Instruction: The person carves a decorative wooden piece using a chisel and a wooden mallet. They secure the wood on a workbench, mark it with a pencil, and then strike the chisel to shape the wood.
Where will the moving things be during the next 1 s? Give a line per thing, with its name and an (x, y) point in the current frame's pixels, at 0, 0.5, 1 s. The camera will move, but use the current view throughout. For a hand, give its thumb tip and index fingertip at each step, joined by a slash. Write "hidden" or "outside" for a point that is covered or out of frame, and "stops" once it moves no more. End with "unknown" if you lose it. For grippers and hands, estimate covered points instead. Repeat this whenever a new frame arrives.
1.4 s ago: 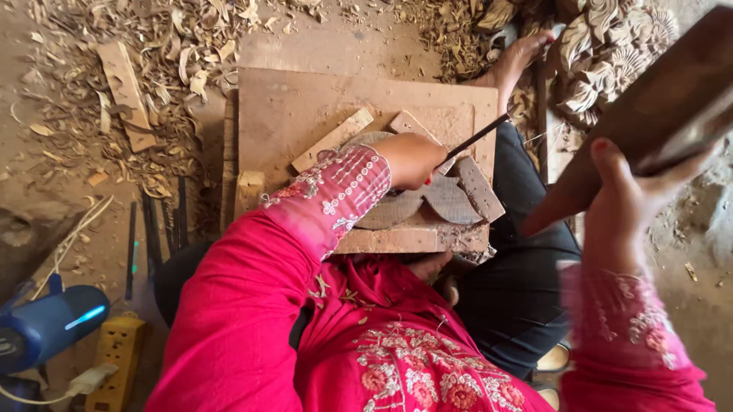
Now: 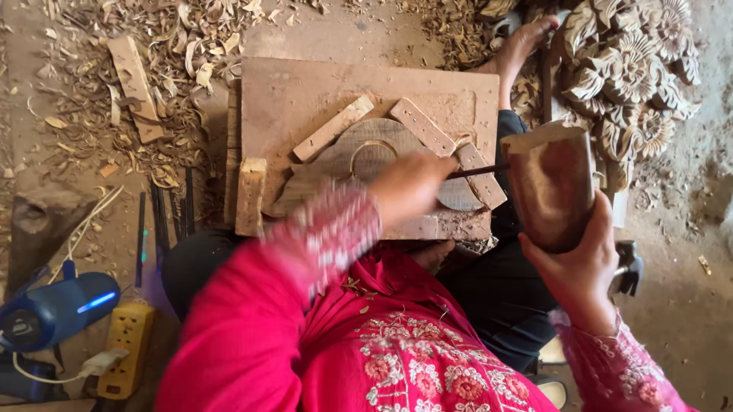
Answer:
thin dark metal chisel: (456, 175) (431, 178) (446, 188)
brown wooden mallet: (550, 185) (539, 173) (621, 199)
left hand: (457, 182)/(459, 172) (467, 171)/(470, 174) (468, 188)/(471, 190)
right hand: (525, 235)/(599, 191) (546, 249)/(615, 153) (587, 249)/(641, 183)

